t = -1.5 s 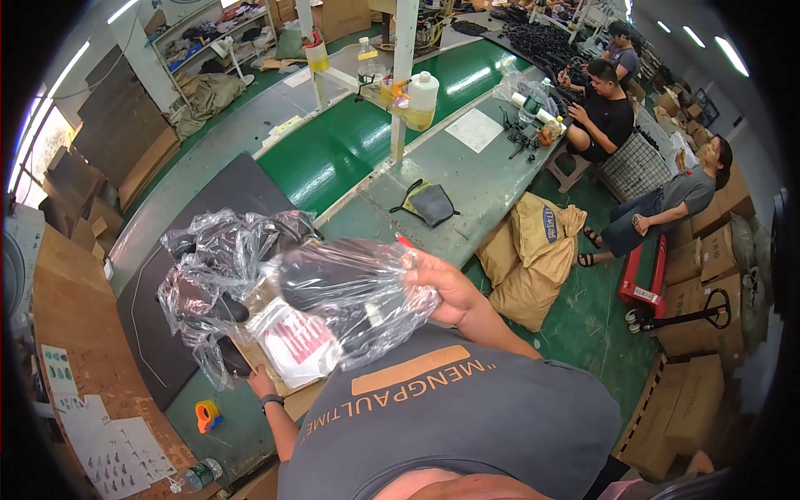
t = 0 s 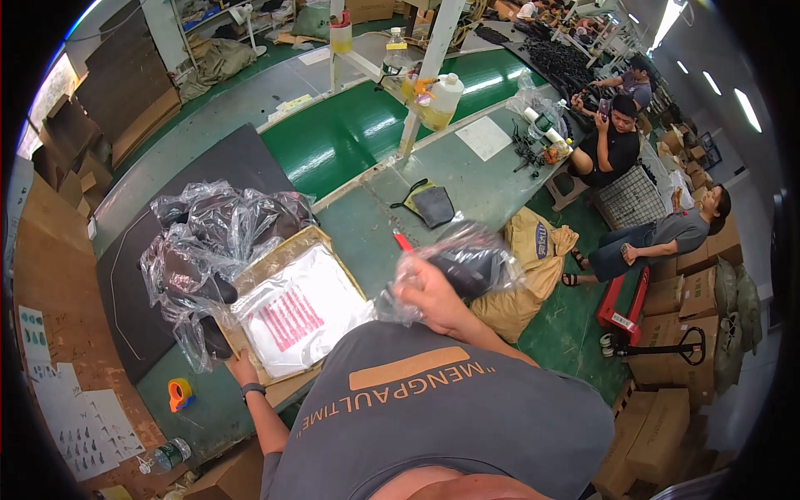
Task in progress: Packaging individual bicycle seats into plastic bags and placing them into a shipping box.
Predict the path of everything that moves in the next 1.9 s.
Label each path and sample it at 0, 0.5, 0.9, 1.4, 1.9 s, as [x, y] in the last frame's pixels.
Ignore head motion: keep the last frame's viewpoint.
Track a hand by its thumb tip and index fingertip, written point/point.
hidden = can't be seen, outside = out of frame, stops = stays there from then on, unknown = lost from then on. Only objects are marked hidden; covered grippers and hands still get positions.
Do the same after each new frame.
black bicycle seat in a clear plastic bag: [465, 267] [347, 308] [434, 281] [362, 325] [453, 267]
right hand: [402, 284]/[403, 265] [419, 282]/[396, 263] [393, 322]/[395, 309] [434, 312]/[405, 288] [420, 298]/[424, 284]

